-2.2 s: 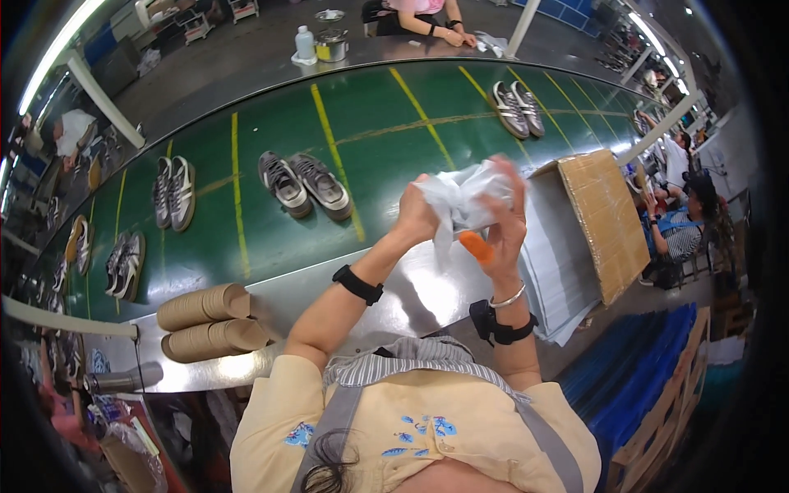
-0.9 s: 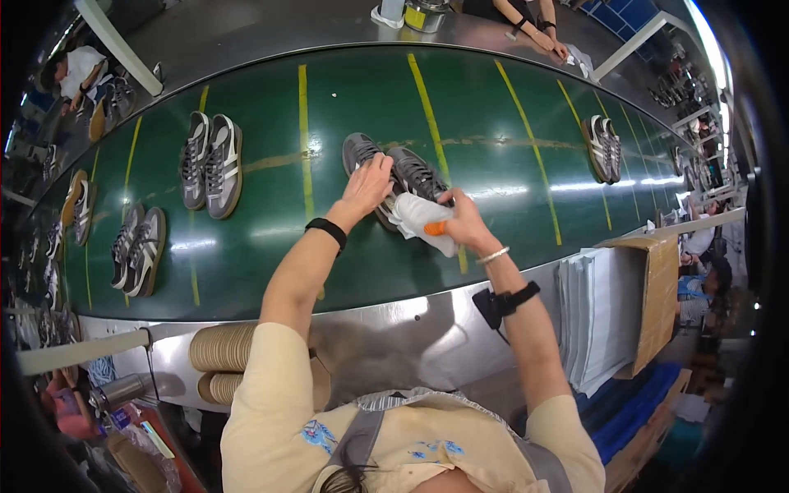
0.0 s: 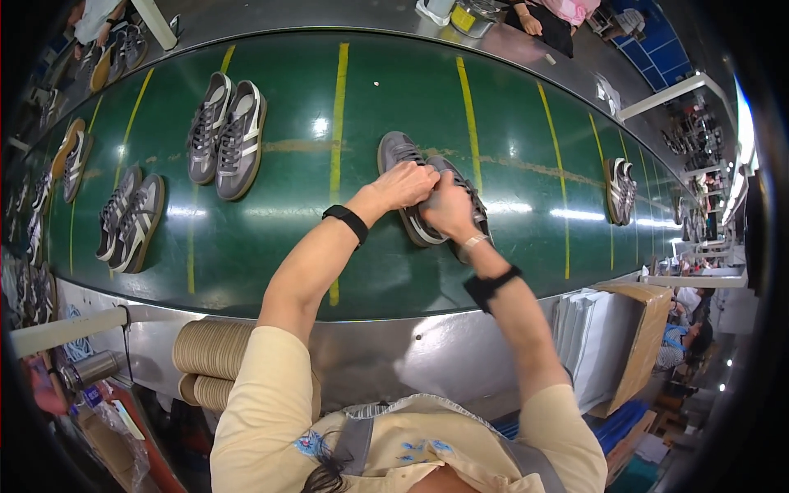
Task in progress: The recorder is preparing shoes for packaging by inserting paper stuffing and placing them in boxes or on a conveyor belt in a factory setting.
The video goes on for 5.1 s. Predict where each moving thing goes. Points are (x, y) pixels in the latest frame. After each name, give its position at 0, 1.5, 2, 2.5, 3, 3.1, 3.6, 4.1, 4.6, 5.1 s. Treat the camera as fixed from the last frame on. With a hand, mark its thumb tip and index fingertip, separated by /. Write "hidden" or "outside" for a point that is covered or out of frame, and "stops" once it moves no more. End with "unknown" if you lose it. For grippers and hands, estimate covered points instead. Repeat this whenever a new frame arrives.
grey sneaker with white stripes: (404, 179) (413, 188) (429, 155) (429, 148) stops
grey sneaker with white stripes: (469, 207) (463, 199) (476, 173) (474, 180) stops
grey sneaker with white stripes: (240, 139) (257, 151) (271, 178) (289, 191) stops
grey sneaker with white stripes: (208, 127) (217, 128) (320, 173) (331, 178) stops
stack of brown cardboard inserts: (222, 349) (222, 349) (222, 349) (217, 347) (233, 342) (249, 340) (266, 345) stops
stack of brown cardboard inserts: (216, 392) (216, 392) (216, 392) (225, 399) (237, 390) (258, 387) (282, 410) (265, 400) (261, 383) (261, 383)
brown cardboard shoe insert: hidden hidden hidden hidden hidden hidden hidden (382, 384) (458, 420) (554, 321)
left hand: (427, 193)/(424, 180) (245, 113)/(246, 108) (316, 230)/(324, 223) (174, 346)/(169, 319) (187, 347)/(178, 319) (203, 345)/(195, 318) (320, 400)/(312, 379) (359, 406)/(359, 383) (455, 430)/(457, 412) (545, 351)/(552, 321)
right hand: (429, 210)/(445, 189) (453, 226)/(488, 196) (475, 183)/(508, 169) (341, 357)/(331, 327) (300, 364)/(288, 332) (305, 359)/(298, 331) (379, 372)/(379, 365) (413, 392)/(413, 392) (575, 339)/(581, 333) (567, 345)/(579, 329)

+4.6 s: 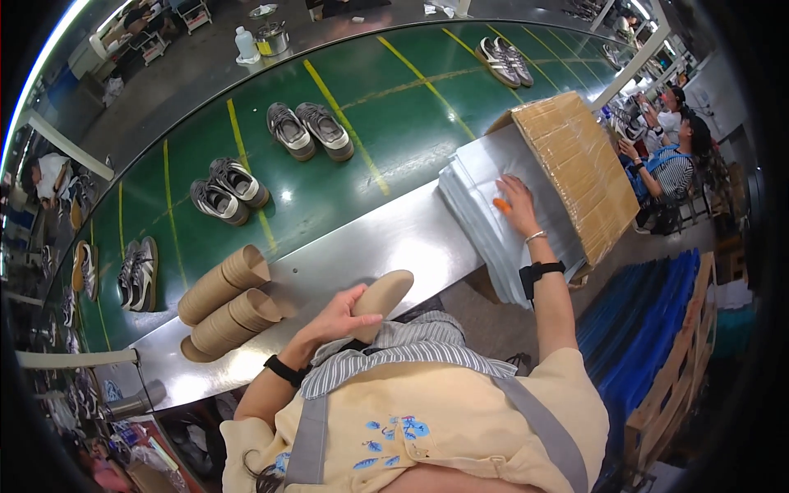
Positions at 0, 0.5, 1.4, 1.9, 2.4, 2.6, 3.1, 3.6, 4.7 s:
stack of brown cardboard inserts: (223, 283) (223, 283) (223, 283) (223, 283) (223, 283) (223, 283) (223, 283) (223, 283) (187, 313)
brown cardboard shoe insert: (381, 302) (408, 165) (407, 139) (335, 203) (272, 183) (260, 184) (252, 187) hidden hidden
white tissue paper sheet: (505, 197) (462, 172) (395, 138) (335, 203) (272, 183) (260, 184) (252, 187) hidden hidden
left hand: (379, 313)/(378, 296) (425, 195)/(410, 168) (377, 154)/(375, 146) (330, 194)/(315, 164) (242, 190)/(240, 180) (246, 186)/(235, 169) (243, 179)/(236, 165) (225, 190)/(220, 173) (230, 304)/(221, 264)
right hand: (499, 189)/(502, 181) (435, 174)/(434, 153) (377, 176)/(425, 111) (305, 171)/(317, 140) (286, 199)/(279, 172) (275, 193)/(269, 175) (256, 186)/(255, 173) (258, 187)/(258, 168) (250, 271)/(251, 271)

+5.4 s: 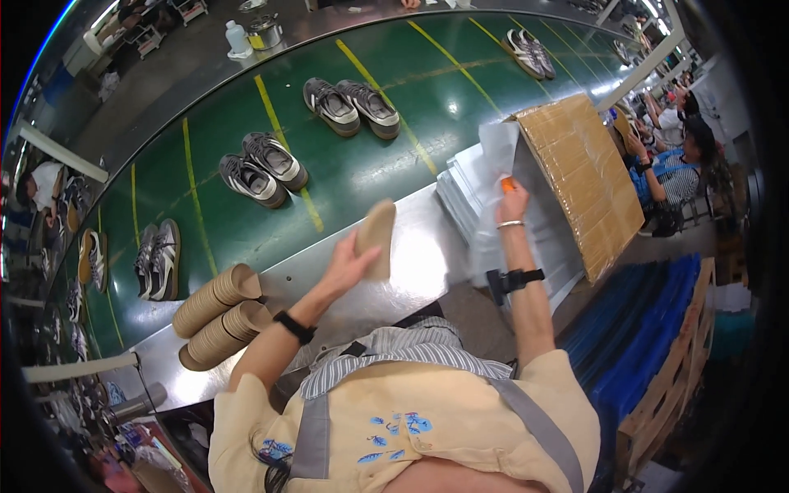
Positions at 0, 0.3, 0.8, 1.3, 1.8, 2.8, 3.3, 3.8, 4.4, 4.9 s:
grey sneaker with white stripes: (251, 181) (251, 181) (251, 181) (251, 181) (251, 181) (251, 178) (261, 176) (268, 176) (269, 152) (265, 144)
grey sneaker with white stripes: (276, 160) (276, 160) (276, 160) (276, 160) (276, 160) (276, 160) (274, 145) (281, 145) (290, 130) (293, 133)
grey sneaker with white stripes: (147, 259) (147, 259) (147, 259) (147, 259) (147, 259) (147, 259) (147, 259) (157, 259) (181, 207) (194, 209)
grey sneaker with white stripes: (165, 260) (165, 260) (165, 260) (165, 260) (165, 260) (165, 260) (165, 260) (183, 259) (211, 194) (218, 189)
stack of brown cardboard inserts: (216, 299) (216, 299) (216, 299) (216, 299) (216, 299) (216, 299) (216, 299) (216, 299) (216, 299) (187, 323)
brown cardboard shoe insert: (376, 239) (386, 214) (412, 149) (369, 197) (275, 199) (275, 179) hidden hidden hidden hidden
white tissue paper sheet: (497, 185) (413, 212) (371, 153) (369, 197) (275, 199) (275, 179) hidden hidden hidden hidden
left hand: (380, 251)/(375, 230) (411, 210)/(408, 189) (373, 181)/(386, 162) (359, 182)/(356, 149) (270, 185)/(267, 167) (261, 174)/(254, 165) (178, 221)/(175, 218) (171, 288)/(157, 283) (204, 225)/(202, 218) (225, 320)/(212, 286)
right hand: (496, 179)/(492, 172) (384, 191)/(387, 143) (375, 173)/(442, 112) (339, 169)/(347, 146) (283, 236)/(288, 177) (278, 178)/(276, 159) (287, 173)/(274, 152) (287, 167)/(274, 150) (297, 148)/(300, 128) (234, 304)/(234, 302)

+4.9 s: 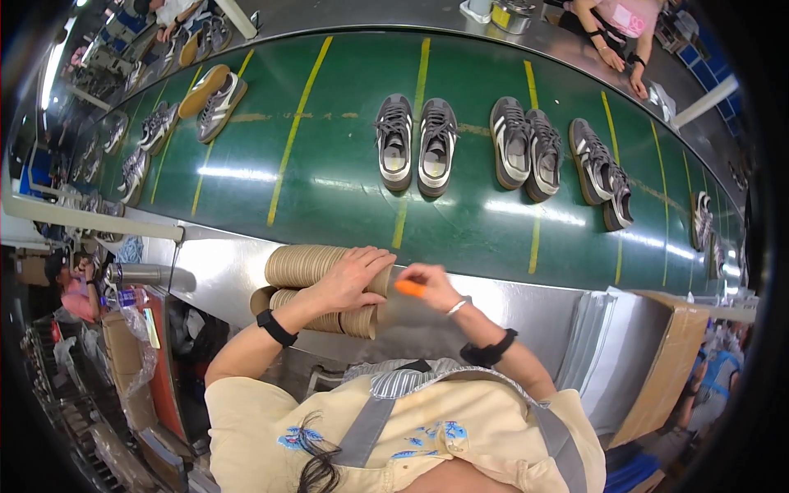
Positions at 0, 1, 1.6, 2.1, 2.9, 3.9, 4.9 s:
stack of brown cardboard inserts: (323, 269) (302, 260) stops
stack of brown cardboard inserts: (320, 313) (320, 313) (320, 313) (320, 313) (320, 313) (320, 313) (268, 298)
brown cardboard shoe insert: (385, 279) (481, 373) (543, 355) (618, 322) (474, 225) (403, 161) hidden
white tissue paper sheet: hidden (607, 339) (558, 339) (583, 292) (474, 225) (403, 161) hidden
left hand: (381, 299)/(393, 257) (476, 376)/(486, 363) (564, 349)/(594, 322) (577, 274)/(590, 260) (471, 221)/(477, 195) (399, 136)/(398, 122) (324, 325)/(320, 289)
right hand: (398, 286)/(398, 282) (608, 335)/(616, 327) (588, 315)/(639, 270) (593, 356)/(670, 327) (457, 265)/(505, 227) (400, 167)/(406, 144) (329, 313)/(329, 307)

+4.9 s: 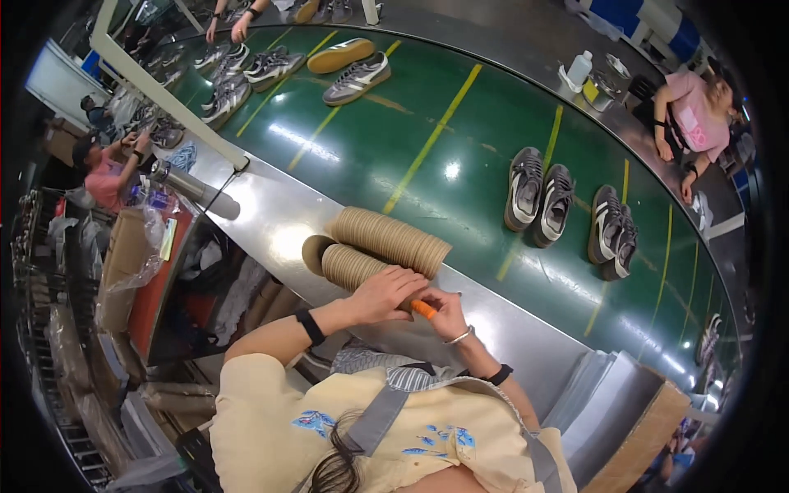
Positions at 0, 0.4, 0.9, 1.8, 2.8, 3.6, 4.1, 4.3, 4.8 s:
stack of brown cardboard inserts: (364, 272) (341, 264) stops
brown cardboard shoe insert: (417, 299) (459, 364) (521, 353) (648, 344) (579, 324) (570, 250) (563, 222) stops
white tissue paper sheet: hidden hidden (598, 390) (610, 350) (579, 324) (570, 250) (563, 222) stops
left hand: (406, 318)/(424, 283) (446, 370)/(464, 340) (519, 364)/(525, 349) (576, 344)/(586, 343) (579, 317)/(586, 287) (554, 218)/(562, 202) (565, 210)/(567, 196) stops
right hand: (412, 308)/(413, 302) (496, 354)/(502, 344) (613, 390)/(612, 384) (627, 330)/(676, 338) (592, 283)/(613, 277) (564, 265)/(578, 258) (563, 230)/(578, 220) (556, 227)/(571, 220) (559, 223)/(578, 222)

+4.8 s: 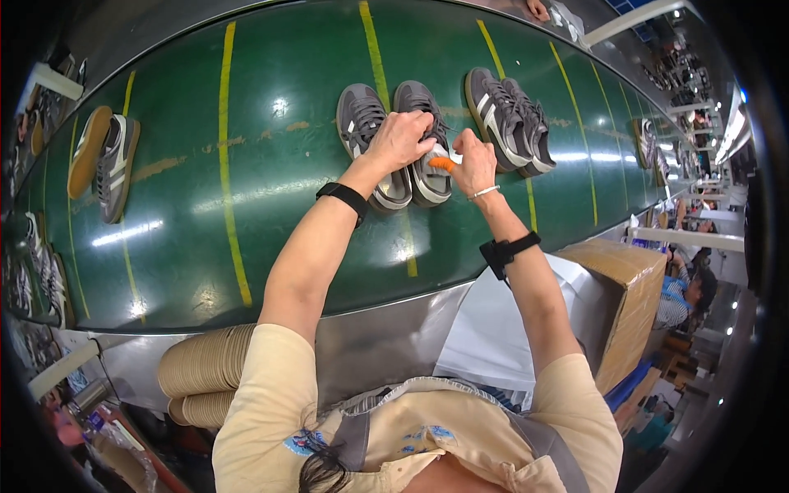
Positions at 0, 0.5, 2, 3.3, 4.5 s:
grey sneaker with white stripes: (423, 139) (434, 141) (464, 187) (464, 187) hidden
white tissue paper sheet: (505, 327) (505, 327) (516, 343) (549, 370) hidden
left hand: (432, 140)/(425, 127) (434, 171)/(440, 144) (550, 324)/(562, 317) (459, 357)/(477, 339) (89, 253)/(79, 235)
right hand: (432, 163)/(458, 148) (432, 146)/(448, 138) (529, 333)/(542, 321) (469, 376)/(490, 362) (161, 322)/(148, 308)

